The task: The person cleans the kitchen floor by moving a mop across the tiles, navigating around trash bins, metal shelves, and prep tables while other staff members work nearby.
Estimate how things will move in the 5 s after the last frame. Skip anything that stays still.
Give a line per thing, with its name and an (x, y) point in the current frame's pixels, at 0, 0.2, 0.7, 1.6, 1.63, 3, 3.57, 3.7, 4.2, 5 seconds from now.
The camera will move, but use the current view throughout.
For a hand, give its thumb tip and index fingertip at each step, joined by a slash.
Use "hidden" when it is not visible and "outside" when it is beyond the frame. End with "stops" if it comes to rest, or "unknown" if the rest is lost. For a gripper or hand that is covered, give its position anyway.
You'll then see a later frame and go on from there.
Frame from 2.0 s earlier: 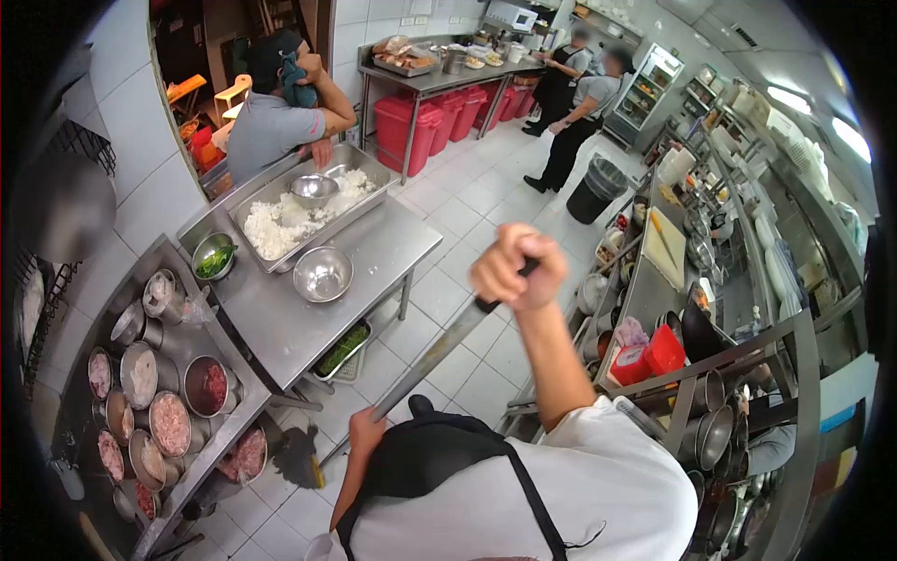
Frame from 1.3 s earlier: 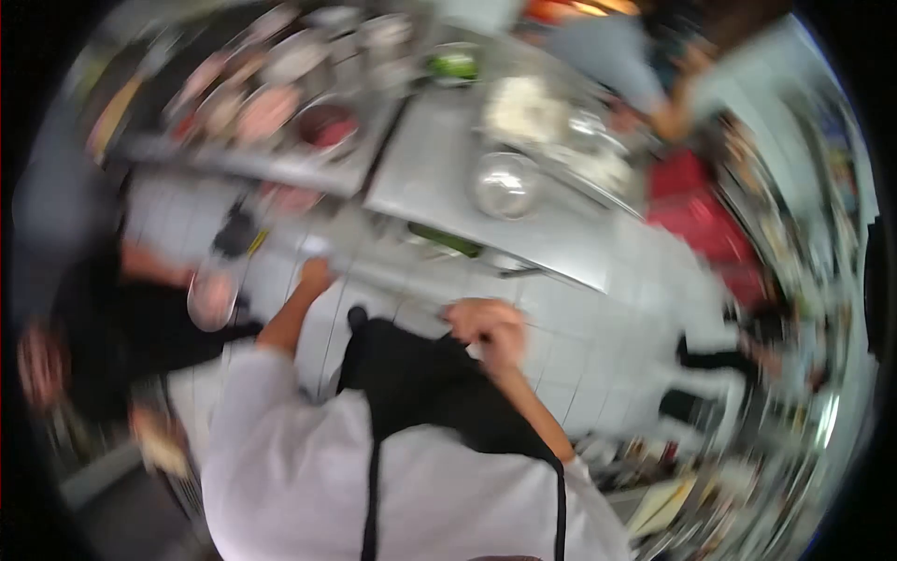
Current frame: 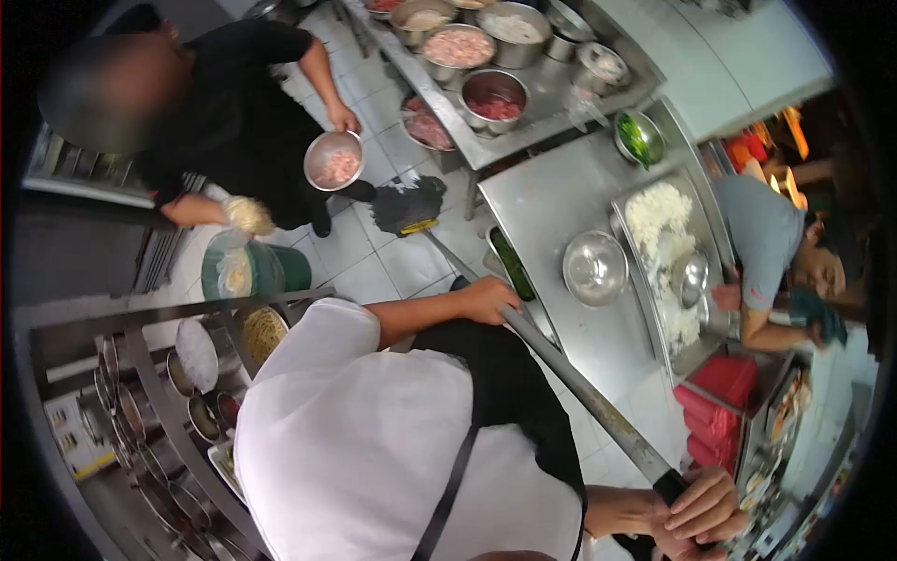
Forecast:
string mop with long metal handle: (516, 320) (527, 326) (568, 407) (605, 405) (602, 403) (533, 314) (439, 232) (413, 218) (473, 274) (294, 185)
left hand: (515, 320)/(507, 314) (518, 316)/(515, 310) (536, 354)/(535, 351) (556, 348)/(550, 347) (558, 346)/(551, 345) (514, 294)/(504, 294) (443, 226)/(435, 227) (411, 206)/(404, 207) (470, 239)/(457, 247) (313, 179)/(310, 175)
right hand: outside/(704, 537) (736, 549)/(719, 523) outside/(675, 551) (703, 552)/(698, 536) (705, 549)/(701, 534) (741, 515)/(743, 495) (638, 404)/(643, 389) (514, 328)/(516, 324) (547, 360)/(559, 364) (297, 234)/(299, 230)

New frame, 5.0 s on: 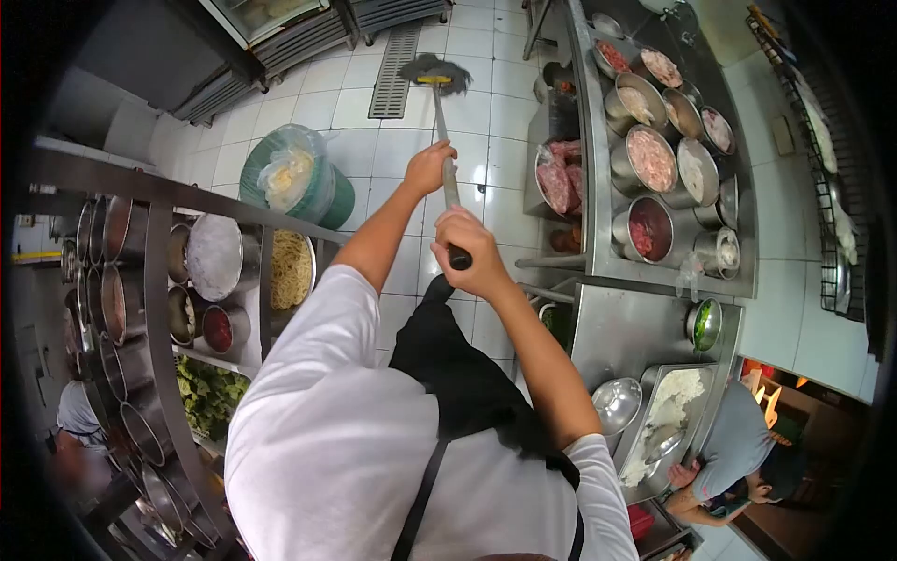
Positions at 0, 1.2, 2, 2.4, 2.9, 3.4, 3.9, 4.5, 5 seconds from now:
string mop with long metal handle: (448, 174) (446, 177) (526, 357) (558, 416) (517, 336) (529, 503) (385, 533) outside outside
left hand: (453, 168)/(454, 162) (431, 176)/(435, 173) (496, 353)/(503, 347) (501, 348)/(501, 344) (487, 274)/(489, 263) (514, 437)/(524, 423) outside outside outside
right hand: (444, 250)/(454, 252) (548, 276)/(554, 277) (674, 551)/(665, 544) (651, 549)/(641, 547) (574, 489)/(573, 483) outside (370, 457)/(379, 447) outside (445, 547)/(441, 545)

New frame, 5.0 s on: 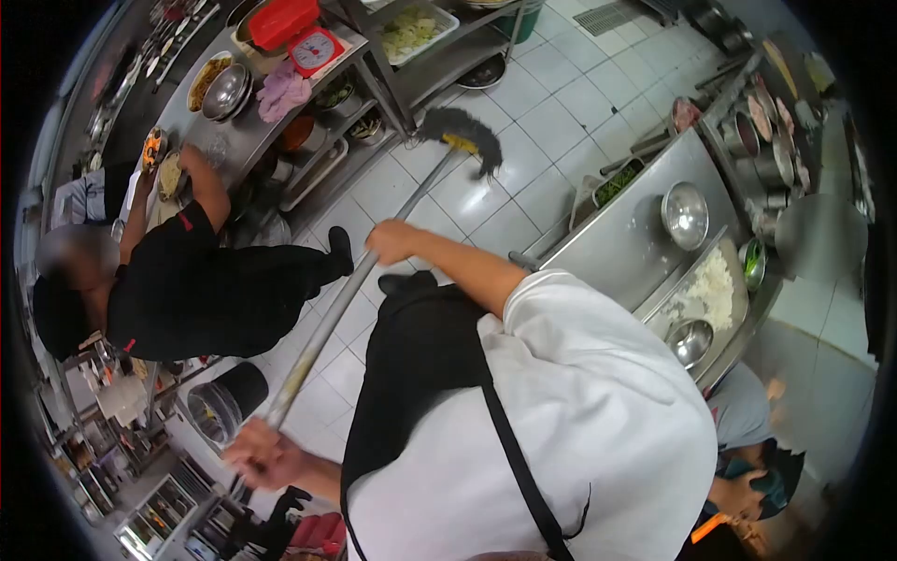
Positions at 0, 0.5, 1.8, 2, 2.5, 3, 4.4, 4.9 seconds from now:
string mop with long metal handle: (360, 273) (328, 321) (314, 389) (251, 461) (284, 482) (365, 434) (295, 441) (302, 472)
left hand: (238, 467)/(253, 459) (179, 490)/(179, 476) (196, 482)/(197, 477) (168, 555)/(165, 550) (220, 554)/(221, 549) (316, 529)/(321, 524) (206, 518)/(213, 516) (166, 546)/(179, 541)
right hand: (384, 259)/(381, 254) (349, 298)/(349, 289) (353, 334)/(361, 327) (313, 395)/(315, 384) (326, 414)/(335, 410) (409, 355)/(408, 353) (347, 389)/(345, 375) (318, 414)/(324, 408)

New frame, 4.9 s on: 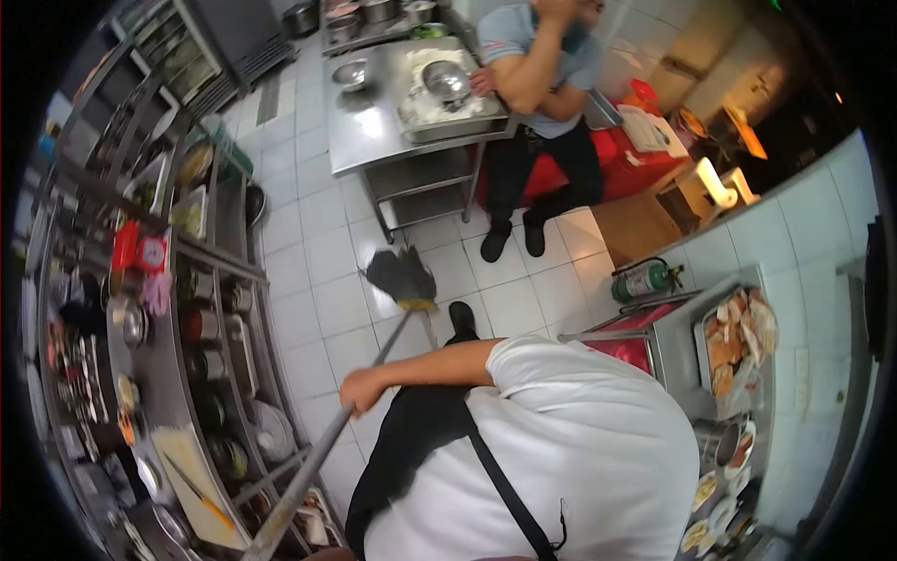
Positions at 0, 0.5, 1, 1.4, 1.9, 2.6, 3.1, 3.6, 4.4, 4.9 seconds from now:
string mop with long metal handle: (341, 421) (411, 347) (485, 266) (484, 245) (412, 273) (359, 320) (378, 297) (381, 388) (434, 358) (470, 319)

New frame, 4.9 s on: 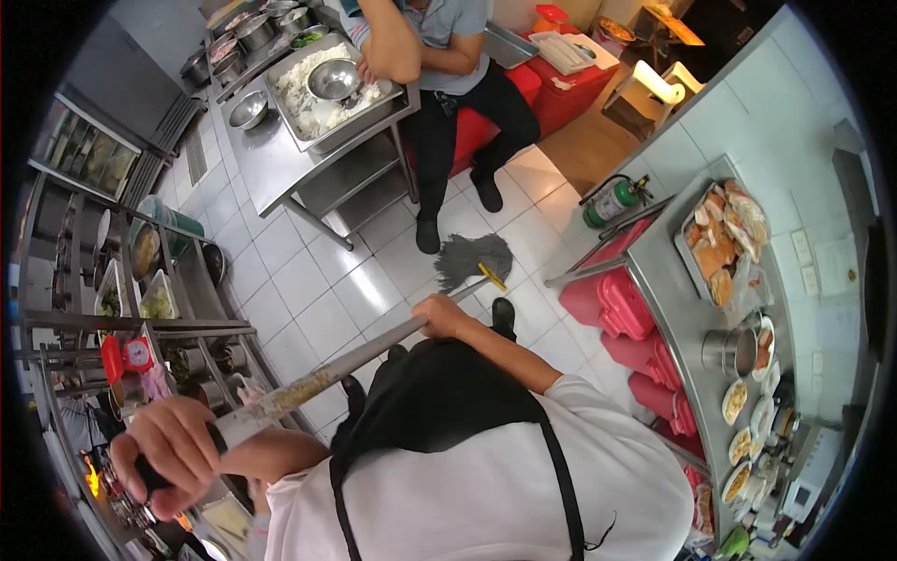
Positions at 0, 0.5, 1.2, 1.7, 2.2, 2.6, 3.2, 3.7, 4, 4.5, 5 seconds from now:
string mop with long metal handle: (402, 331) (506, 254) (524, 372) (496, 516) (518, 453) (563, 331) (554, 460) (536, 513) (530, 493) (542, 402) (475, 551)
left hand: (166, 517)/(147, 487) (440, 287)/(459, 255) outside/(517, 532) unknown
right hand: (421, 328)/(424, 322) (526, 244)/(527, 241) (523, 324)/(522, 319) (472, 468)/(469, 466) (495, 434)/(490, 434) (549, 302)/(546, 298) (533, 430)/(531, 431) (496, 485)/(491, 482) (506, 457)/(503, 448) (548, 337)/(549, 333) (477, 466)/(471, 466)

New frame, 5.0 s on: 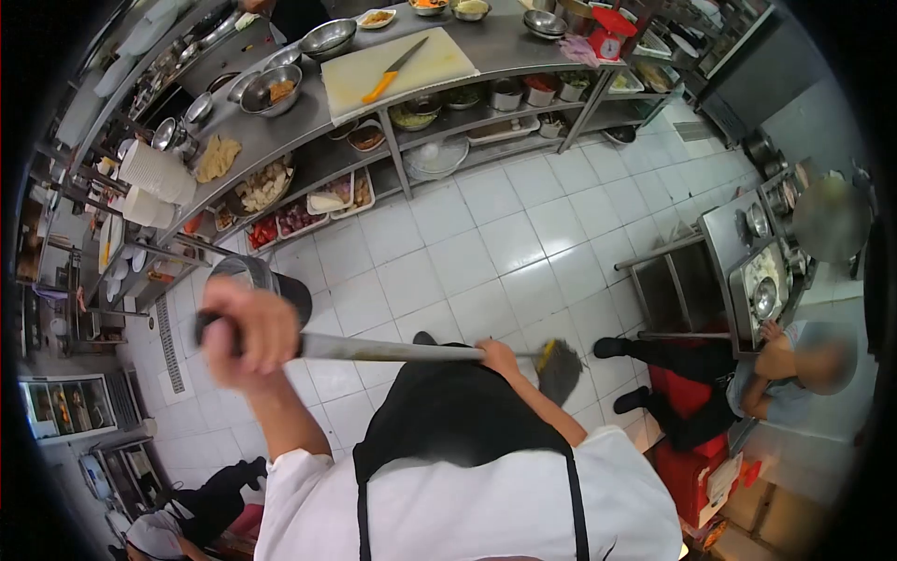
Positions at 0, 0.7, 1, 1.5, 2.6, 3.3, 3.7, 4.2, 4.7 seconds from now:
string mop with long metal handle: (455, 353) (421, 259) (530, 181) (507, 195) (343, 262) (493, 200) (327, 266) (212, 357) (239, 349)
left hand: (220, 335)/(242, 302) (192, 355)/(206, 358) (474, 190)/(475, 188) (446, 196)/(450, 192) (97, 418)/(121, 408) (425, 198)/(430, 196) (162, 316)/(169, 291) unknown
right hand: (478, 358)/(477, 350) (424, 277)/(423, 273) (535, 193)/(535, 187) (519, 205)/(521, 200) (352, 288)/(354, 284) (517, 205)/(519, 200) (389, 264)/(385, 264) (262, 375)/(262, 372) (305, 329)/(317, 314)

